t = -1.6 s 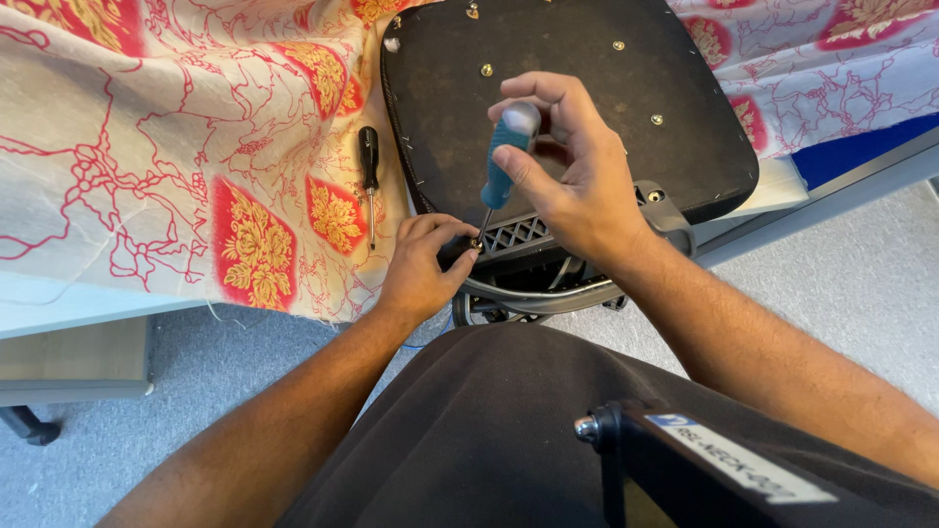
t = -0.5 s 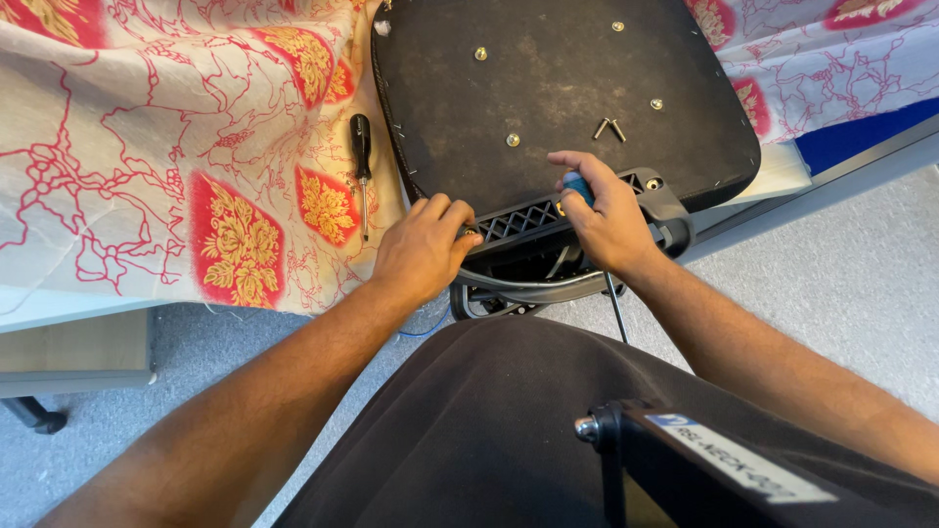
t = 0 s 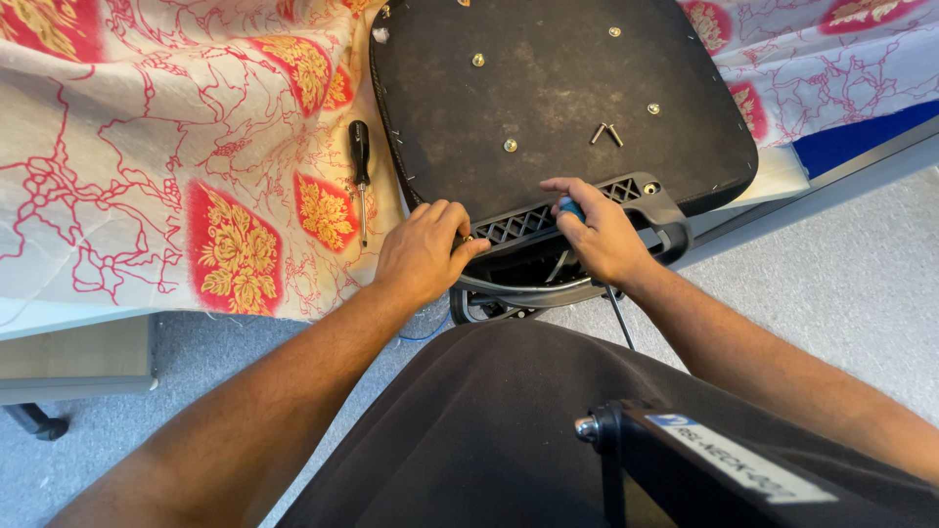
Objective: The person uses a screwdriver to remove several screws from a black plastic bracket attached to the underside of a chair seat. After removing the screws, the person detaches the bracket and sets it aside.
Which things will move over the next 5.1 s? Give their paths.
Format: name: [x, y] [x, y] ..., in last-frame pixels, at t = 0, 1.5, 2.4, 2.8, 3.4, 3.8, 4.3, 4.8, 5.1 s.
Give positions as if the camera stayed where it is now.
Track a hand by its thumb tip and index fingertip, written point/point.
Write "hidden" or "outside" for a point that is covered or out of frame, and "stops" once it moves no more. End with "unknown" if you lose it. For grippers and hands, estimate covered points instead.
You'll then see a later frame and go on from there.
teal-handled screwdriver: [594, 261] [760, 229] [747, 219] [740, 220] stops
left hand: [485, 246]/[458, 236] [507, 231]/[492, 233] [493, 242]/[483, 238] [492, 242]/[483, 239] [492, 240]/[467, 248] [494, 242]/[474, 245] [495, 250]/[470, 250] [503, 250]/[491, 242] [501, 245]/[470, 242]
right hand: [564, 218]/[546, 187] [680, 181]/[684, 179] [676, 165]/[682, 167] stops

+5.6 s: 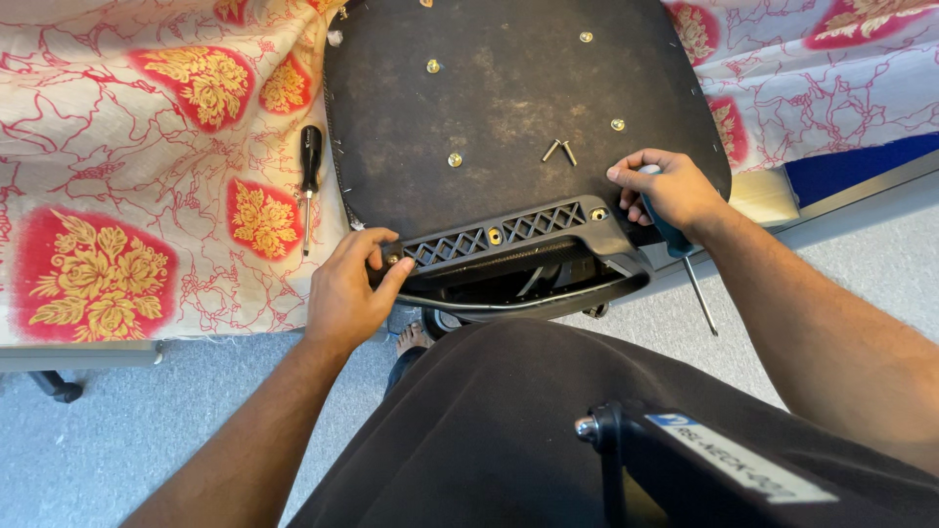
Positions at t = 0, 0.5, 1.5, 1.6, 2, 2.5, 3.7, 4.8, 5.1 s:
teal-handled screwdriver: [676, 242] [675, 247] [676, 246] [678, 247] [680, 245] [678, 244] [673, 253] [845, 231] [796, 253]
black plastic armrest bracket: [505, 265] [505, 265] [505, 265] [505, 265] [505, 265] [505, 265] [502, 264] [513, 202] [538, 143]
metal screw: [393, 260] [392, 266] [393, 265] [394, 263] [398, 256] hidden [490, 185] stops
left hand: [406, 267]/[387, 247] [404, 272]/[396, 261] [403, 270]/[393, 263] [409, 262]/[384, 262] [412, 257]/[398, 243] [400, 234]/[380, 248] [430, 307]/[397, 241] [368, 226]/[354, 177] [356, 159]/[339, 130]
right hand: [615, 174]/[615, 180] [612, 178]/[612, 184] [607, 184]/[609, 186] [604, 191]/[604, 188] [595, 212]/[598, 201] [594, 211]/[596, 201] [591, 211]/[603, 200] [791, 114]/[779, 124] [796, 122]/[749, 150]

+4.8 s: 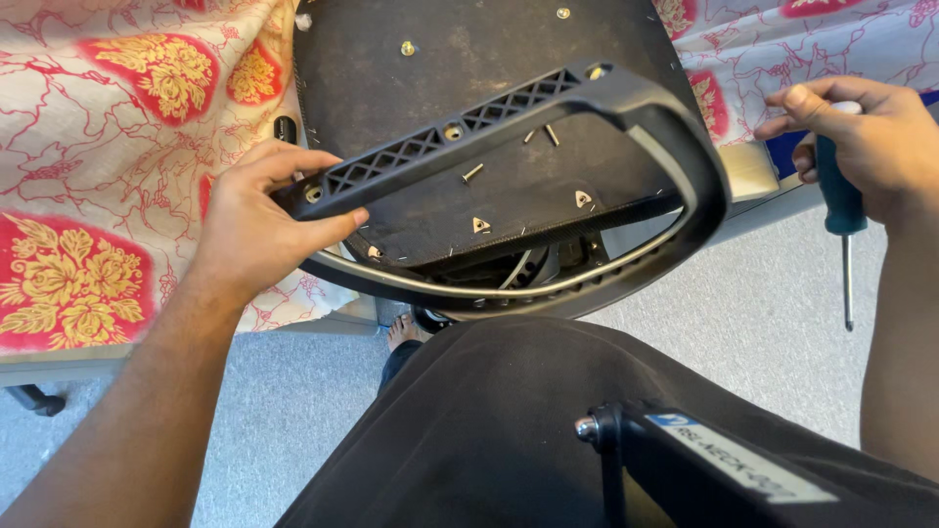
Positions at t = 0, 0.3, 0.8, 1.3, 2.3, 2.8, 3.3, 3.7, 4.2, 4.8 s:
teal-handled screwdriver: [844, 210] [794, 233] [705, 245] [695, 244] [439, 192] stops
black plastic armrest bracket: [506, 191] [530, 128] [457, 55] [453, 48] [443, 45] stops
metal screw: [552, 133] [552, 133] [552, 133] [552, 133] [552, 133] [596, 152] [605, 198] stops
left hand: [358, 220]/[342, 169] [343, 151]/[324, 121] [372, 79]/[362, 82] [368, 60]/[336, 85] [470, 188]/[462, 204] [467, 178]/[461, 202] stops
right hand: [788, 91]/[776, 102] [792, 100]/[745, 130] [647, 160]/[640, 170] [627, 177]/[642, 175] [565, 109]/[573, 95] [594, 142]/[589, 133] [604, 202]/[604, 192] [599, 206]/[597, 194] [586, 201]/[599, 194] [577, 206]/[595, 195]

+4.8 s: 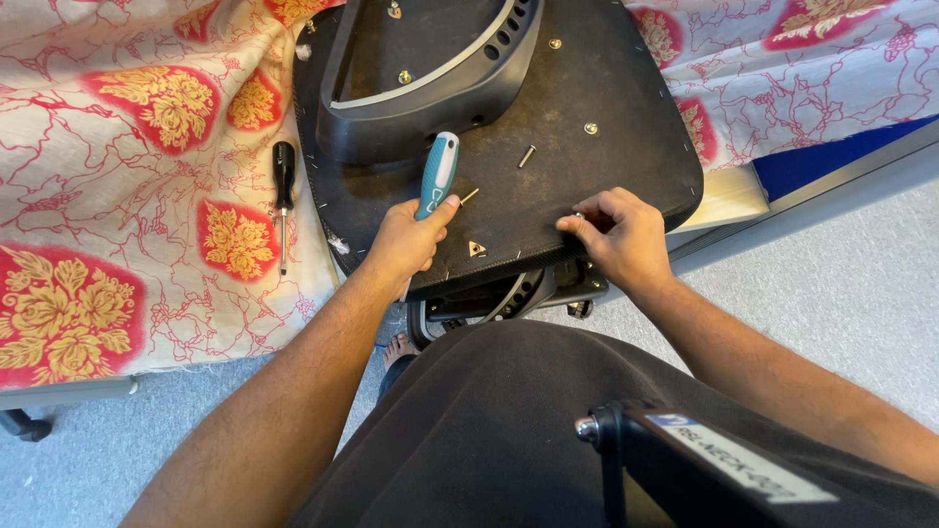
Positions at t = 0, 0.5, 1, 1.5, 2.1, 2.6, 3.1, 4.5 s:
right hand: [559, 225]/[577, 214] [570, 221]/[586, 215] [573, 222]/[588, 216] [569, 227]/[589, 213] [579, 225]/[581, 208] [575, 222]/[578, 212] stops

